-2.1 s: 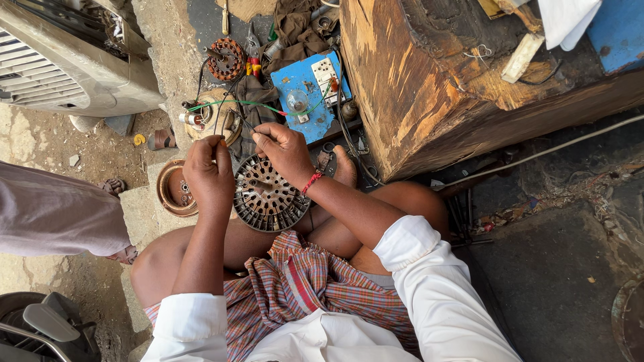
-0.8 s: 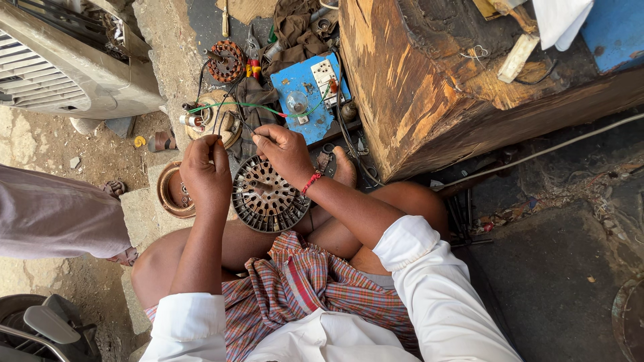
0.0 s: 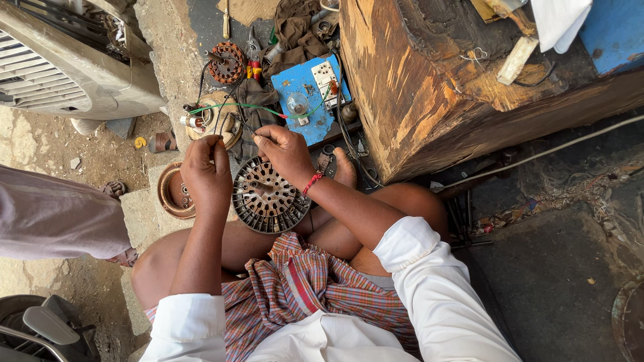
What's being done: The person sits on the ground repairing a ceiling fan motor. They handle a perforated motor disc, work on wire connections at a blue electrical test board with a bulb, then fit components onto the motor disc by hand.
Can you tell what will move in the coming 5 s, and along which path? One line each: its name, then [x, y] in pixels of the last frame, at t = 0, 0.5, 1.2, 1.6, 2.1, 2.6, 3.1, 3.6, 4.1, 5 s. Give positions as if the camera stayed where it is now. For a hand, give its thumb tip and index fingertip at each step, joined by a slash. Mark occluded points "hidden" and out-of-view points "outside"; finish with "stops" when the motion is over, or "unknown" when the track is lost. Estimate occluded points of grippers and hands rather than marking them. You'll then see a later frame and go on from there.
thin black test lead: [216, 122] [215, 123] [212, 122] [207, 123] [203, 124] [208, 123] [220, 125] stops
black test lead with green wire: [245, 124] [247, 124] [249, 125] [254, 121] [259, 123] [260, 117] [264, 119] stops
left hand: [218, 142]/[219, 144] [211, 141]/[212, 144] [204, 140]/[205, 143] [189, 135]/[194, 141] [213, 143]/[212, 143] [220, 137]/[215, 136] [219, 140]/[215, 140] stops
right hand: [256, 138]/[254, 136] [259, 136]/[256, 135] [261, 134]/[258, 135] [266, 130]/[262, 132] [270, 130]/[266, 130] [272, 128]/[272, 126] stops

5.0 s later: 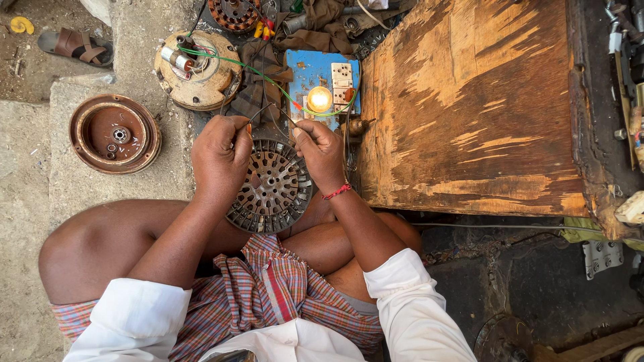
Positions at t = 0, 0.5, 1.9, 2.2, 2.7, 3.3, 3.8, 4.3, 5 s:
thin black test lead: [259, 112] [260, 114] [264, 99] [270, 106] [272, 106] [244, 47] [329, 77] [370, 94] [359, 95]
black test lead with green wire: [289, 118] [289, 120] [298, 109] [300, 109] [299, 110] [320, 93] [363, 88] [366, 89] [367, 91]
left hand: [247, 128]/[247, 127] [247, 129]/[247, 129] [254, 116]/[253, 116] [261, 122]/[258, 119] [261, 122]/[259, 120] [236, 66]/[239, 68] [325, 92]/[320, 94] [360, 115]/[358, 111] [359, 113]/[355, 109]
right hand: [297, 131]/[294, 128] [297, 132]/[293, 130] [307, 126]/[303, 120] [307, 124]/[303, 120] [307, 125]/[303, 120] [323, 114]/[317, 110] [353, 109]/[346, 106] [353, 112]/[349, 106] [354, 110]/[351, 105]

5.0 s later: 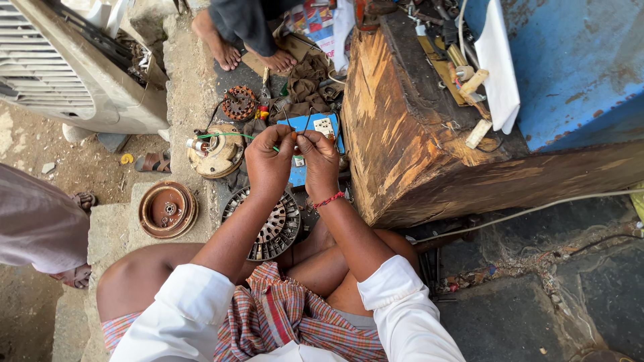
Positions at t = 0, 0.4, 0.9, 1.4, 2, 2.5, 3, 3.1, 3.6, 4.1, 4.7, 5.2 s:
black test lead with green wire: [307, 121] [304, 120] [304, 120] [308, 112] [300, 102] hidden hidden hidden hidden hidden hidden hidden
small thin strip: hidden hidden hidden hidden hidden hidden hidden hidden hidden [277, 205] [265, 237] [264, 238]
left hand: [292, 134]/[290, 132] [288, 135]/[285, 133] [286, 145]/[280, 137] [155, 255]/[149, 246] [126, 283]/[122, 277] [120, 284]/[112, 274] [163, 262]/[153, 248] [190, 242]/[182, 230] [241, 220]/[242, 206] [240, 223]/[240, 215] [259, 249]/[263, 241] [253, 241]/[254, 236]
right hand: [301, 137]/[298, 134] [299, 138]/[296, 134] [299, 137]/[295, 137] [301, 127]/[300, 126] [298, 107]/[297, 106] [258, 46]/[270, 38] [287, 202]/[289, 197] [282, 204]/[286, 197] [271, 213]/[272, 205] [283, 205]/[283, 198] [277, 234]/[274, 236] [273, 238]/[273, 237]

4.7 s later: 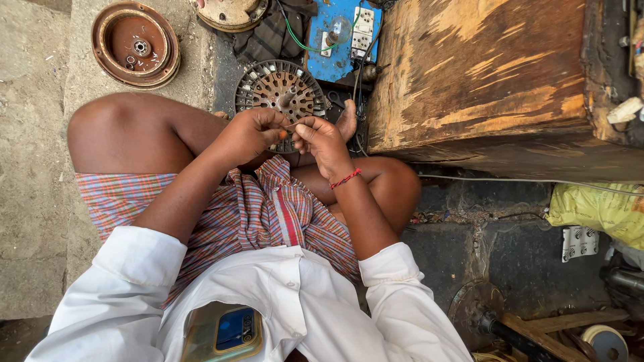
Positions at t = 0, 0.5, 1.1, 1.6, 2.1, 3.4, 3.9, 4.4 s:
small thin strip: [290, 126] [286, 126] [297, 114] [281, 121] [263, 110] [256, 109] stops
left hand: [282, 135]/[288, 128] [275, 125]/[276, 120] [245, 92]/[243, 84] [244, 85]/[237, 72] [257, 94]/[250, 92] stops
right hand: [303, 127]/[298, 127] [296, 128]/[294, 128] [305, 118]/[303, 117] [285, 123]/[284, 120] [266, 117]/[266, 110] [265, 116]/[259, 112] stops

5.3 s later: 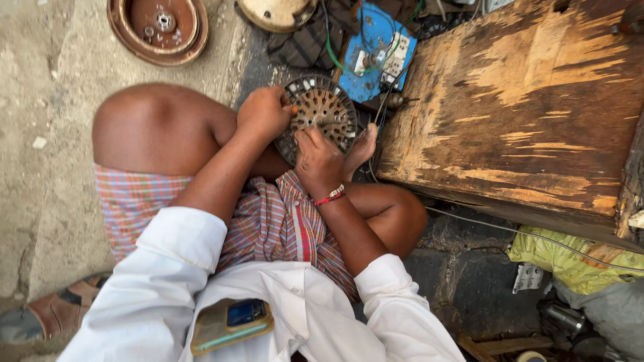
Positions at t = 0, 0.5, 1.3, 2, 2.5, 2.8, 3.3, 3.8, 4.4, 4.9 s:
small thin strip: [295, 132] [297, 131] [296, 121] [296, 125] [310, 127] [308, 125] [309, 127] [299, 128] [305, 128] [309, 127]
right hand: [304, 142]/[299, 132] [301, 137]/[299, 132] [298, 129]/[298, 122] [297, 132]/[298, 125] [311, 138]/[309, 127] [308, 133]/[308, 125] [311, 132]/[309, 128] [304, 136]/[301, 130] [311, 142]/[305, 133] [311, 137]/[307, 127]

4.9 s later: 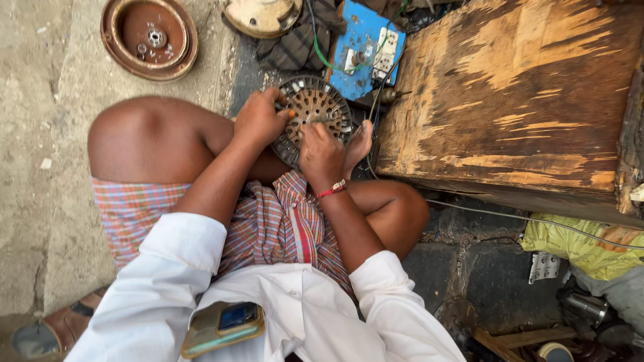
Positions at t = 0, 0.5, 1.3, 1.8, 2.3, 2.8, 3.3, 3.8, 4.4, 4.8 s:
small thin strip: [301, 127] [297, 137] [300, 139] [293, 142] [293, 140] [300, 136] [303, 144] [303, 140] [303, 138] [303, 144]
right hand: [304, 137]/[299, 127] [301, 144]/[299, 139] [303, 144]/[301, 137] [295, 150]/[293, 141] [298, 145]/[295, 138] [302, 141]/[302, 136] [307, 147]/[303, 141] stops

